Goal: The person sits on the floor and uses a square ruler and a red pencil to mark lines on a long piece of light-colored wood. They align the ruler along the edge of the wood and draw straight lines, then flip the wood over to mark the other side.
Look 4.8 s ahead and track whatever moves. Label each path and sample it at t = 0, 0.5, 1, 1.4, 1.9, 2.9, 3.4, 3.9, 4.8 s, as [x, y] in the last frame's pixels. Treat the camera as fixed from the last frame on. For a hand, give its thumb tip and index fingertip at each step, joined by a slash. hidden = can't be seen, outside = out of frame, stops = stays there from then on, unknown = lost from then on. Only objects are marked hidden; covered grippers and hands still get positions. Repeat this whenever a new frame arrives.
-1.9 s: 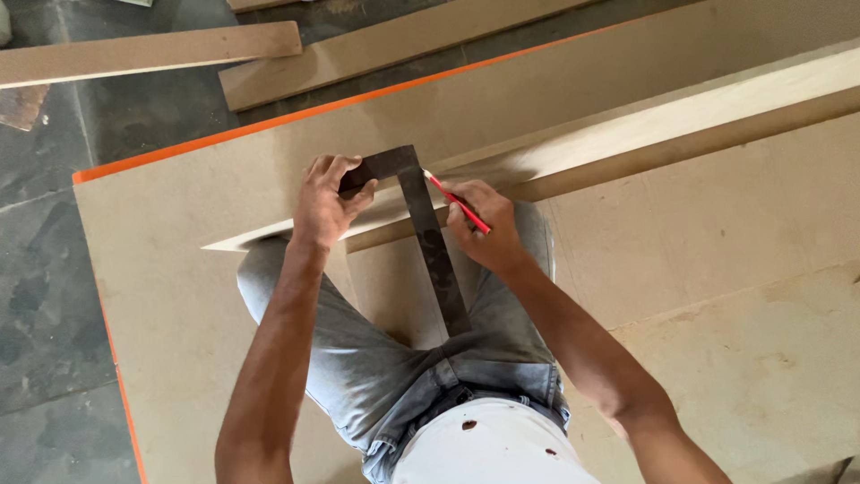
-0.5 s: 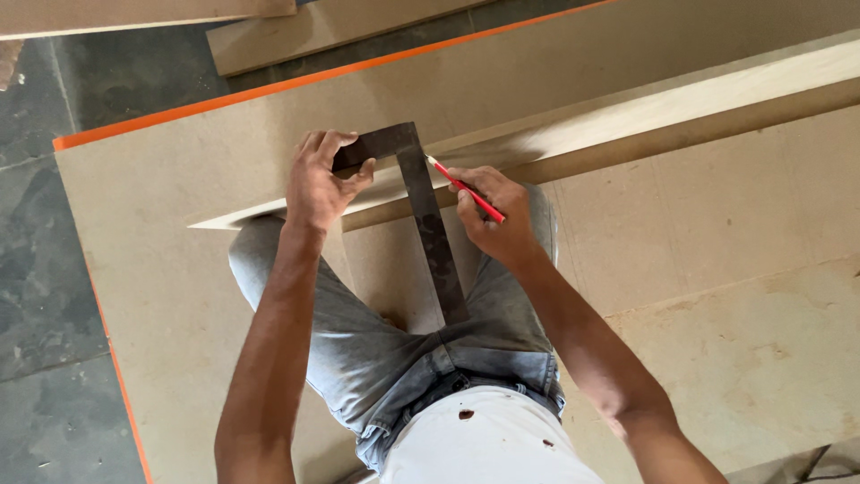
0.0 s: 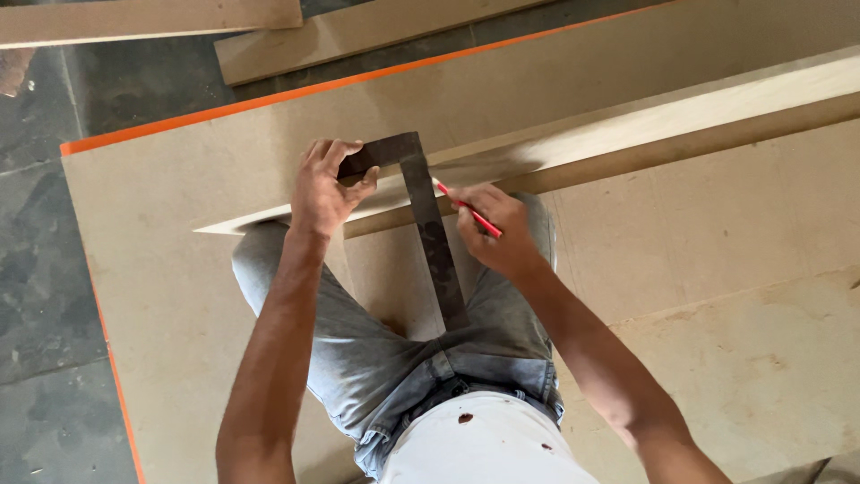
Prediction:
black metal square ruler: [421, 196] [418, 197] [414, 194] [516, 148] [567, 159] [427, 203] stops
red pencil: [468, 210] [456, 198] [456, 259] [541, 228] [585, 245] [481, 232] [474, 203] [471, 205] [466, 217]
long light-colored wooden board: [548, 145] [550, 147] [547, 141] [558, 148] [504, 171] stops
left hand: [374, 173]/[357, 147] [374, 174]/[357, 150] [369, 163]/[348, 145] [386, 204]/[357, 191] [320, 223]/[286, 219] [382, 193]/[366, 159] stops
right hand: [463, 206]/[453, 189] [453, 199]/[444, 177] [430, 242]/[422, 255] [518, 201]/[506, 218] [560, 223]/[547, 237] [475, 233]/[464, 201] [462, 196]/[453, 179] [456, 199]/[447, 184] [451, 212]/[444, 192]

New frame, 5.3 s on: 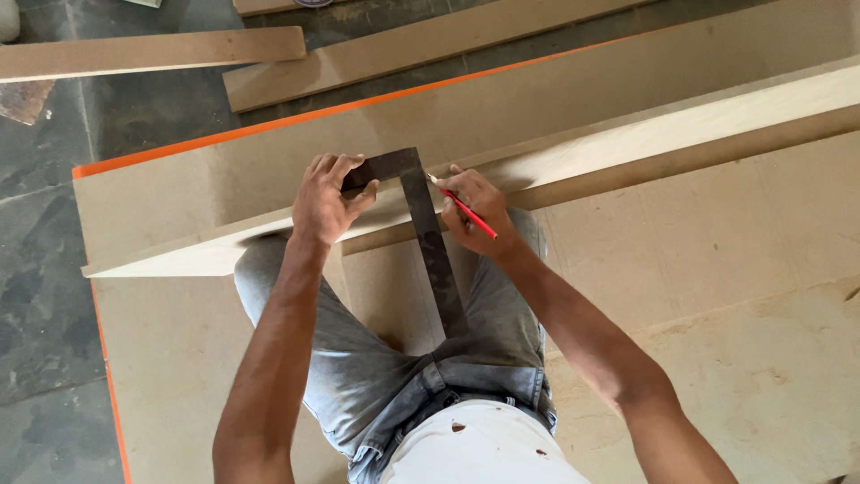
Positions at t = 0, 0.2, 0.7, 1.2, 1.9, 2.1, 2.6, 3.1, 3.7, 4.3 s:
black metal square ruler: [419, 204] [420, 204] [420, 205] [422, 207] [423, 207] [421, 205] [422, 204] [422, 205] [420, 198] [445, 186]
red pencil: [464, 208] [463, 207] [461, 211] [460, 209] [463, 208] [462, 208] [466, 212] [468, 217] [459, 255] [491, 240]
left hand: [374, 185]/[359, 160] [374, 184]/[359, 160] [376, 187]/[360, 161] [378, 188]/[361, 162] [378, 186]/[361, 161] [378, 187]/[361, 161] [378, 186]/[360, 160] [376, 185]/[360, 160] [383, 187]/[336, 136] [384, 193]/[342, 114]
right hand: [449, 200]/[440, 184] [449, 199]/[440, 184] [447, 202]/[439, 187] [445, 199]/[438, 184] [447, 195]/[440, 182] [447, 195]/[437, 180] [452, 200]/[443, 189] [451, 205]/[443, 193] [432, 234]/[425, 255] [461, 221]/[451, 239]

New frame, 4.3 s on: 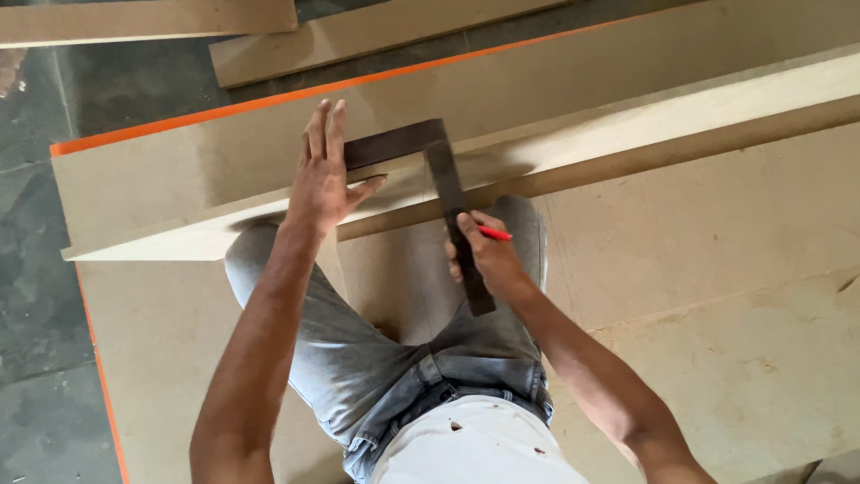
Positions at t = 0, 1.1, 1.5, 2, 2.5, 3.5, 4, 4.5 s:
black metal square ruler: [445, 177] [421, 194] stops
red pencil: [492, 233] [462, 206] [460, 203] [457, 204] [465, 203] [466, 201] [465, 209] [456, 193]
left hand: [382, 185]/[339, 103] [375, 176]/[364, 144] [372, 178]/[360, 147] stops
right hand: [461, 213]/[451, 232] [450, 194]/[445, 174] [447, 194]/[441, 174] [445, 195]/[438, 174] [450, 192]/[444, 176] [453, 192]/[445, 176] [450, 196]/[443, 179] [442, 184]/[437, 167]

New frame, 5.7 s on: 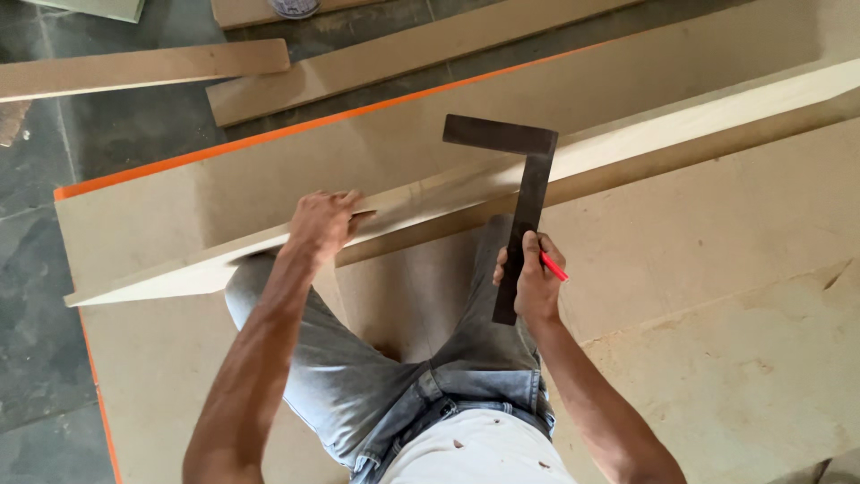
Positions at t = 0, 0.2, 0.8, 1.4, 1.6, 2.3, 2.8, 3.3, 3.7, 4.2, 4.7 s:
black metal square ruler: [533, 186] [534, 187] [416, 204] [407, 212] stops
red pencil: [552, 265] [554, 263] [461, 253] [452, 266] [462, 242] [454, 220] [445, 224] [443, 224] [457, 225] stops
long light-colored wooden board: [486, 179] [448, 199] [374, 209] [382, 208] stops
left hand: [375, 214]/[355, 204] [332, 233]/[315, 217] [333, 228]/[292, 171] [369, 208]/[350, 172] [366, 199]/[354, 169] stops
right hand: [531, 231]/[516, 245] [532, 230]/[517, 247] [432, 236]/[428, 255] [430, 244]/[421, 246] [451, 227]/[438, 206] [440, 212]/[435, 195] [431, 216]/[427, 197] [430, 217]/[427, 201] [443, 215]/[438, 199] [437, 213]/[432, 196] [442, 218]/[436, 204]

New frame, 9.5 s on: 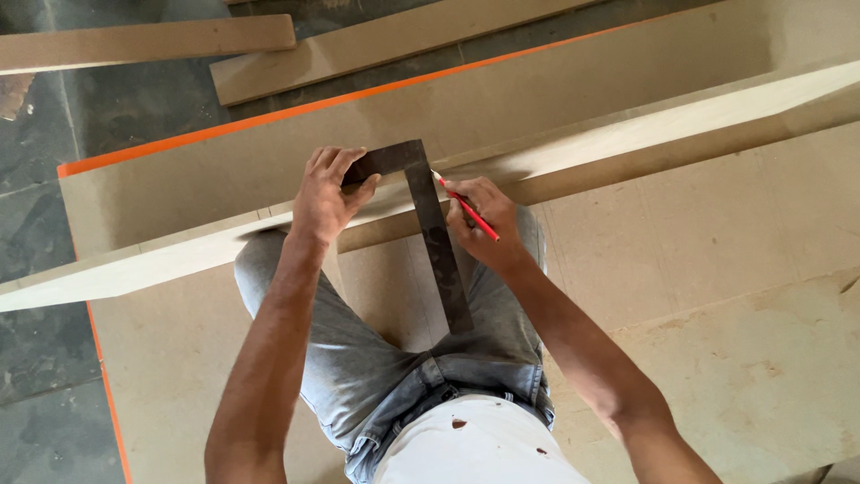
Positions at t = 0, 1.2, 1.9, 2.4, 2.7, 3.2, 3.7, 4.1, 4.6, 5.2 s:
black metal square ruler: [425, 198] [421, 197] [421, 195] [419, 194] [409, 194] [483, 151] [489, 155] [481, 161] [448, 182] [436, 184]
red pencil: [466, 207] [464, 218] [467, 210] [465, 225] [459, 244] [519, 217] [526, 220] [520, 219] [491, 233] [481, 236]
long light-colored wooden board: [394, 191] [389, 190] [390, 189] [386, 187] [382, 186] [386, 188] [364, 198] [340, 201] [364, 190] [377, 185]
left hand: [378, 181]/[363, 153] [373, 180]/[358, 152] [371, 178]/[358, 150] [372, 178]/[356, 149] [366, 157]/[336, 156] [385, 192]/[360, 165] [318, 214]/[283, 218] [236, 238]/[205, 217] [406, 183]/[378, 123] [396, 172]/[377, 138]
right hand: [456, 199]/[451, 184] [452, 209]/[447, 195] [457, 205]/[452, 188] [452, 212]/[446, 197] [436, 222]/[425, 235] [500, 192]/[489, 206] [505, 197]/[496, 210] [498, 199]/[491, 213] [465, 217]/[460, 232] [464, 220]/[457, 224]

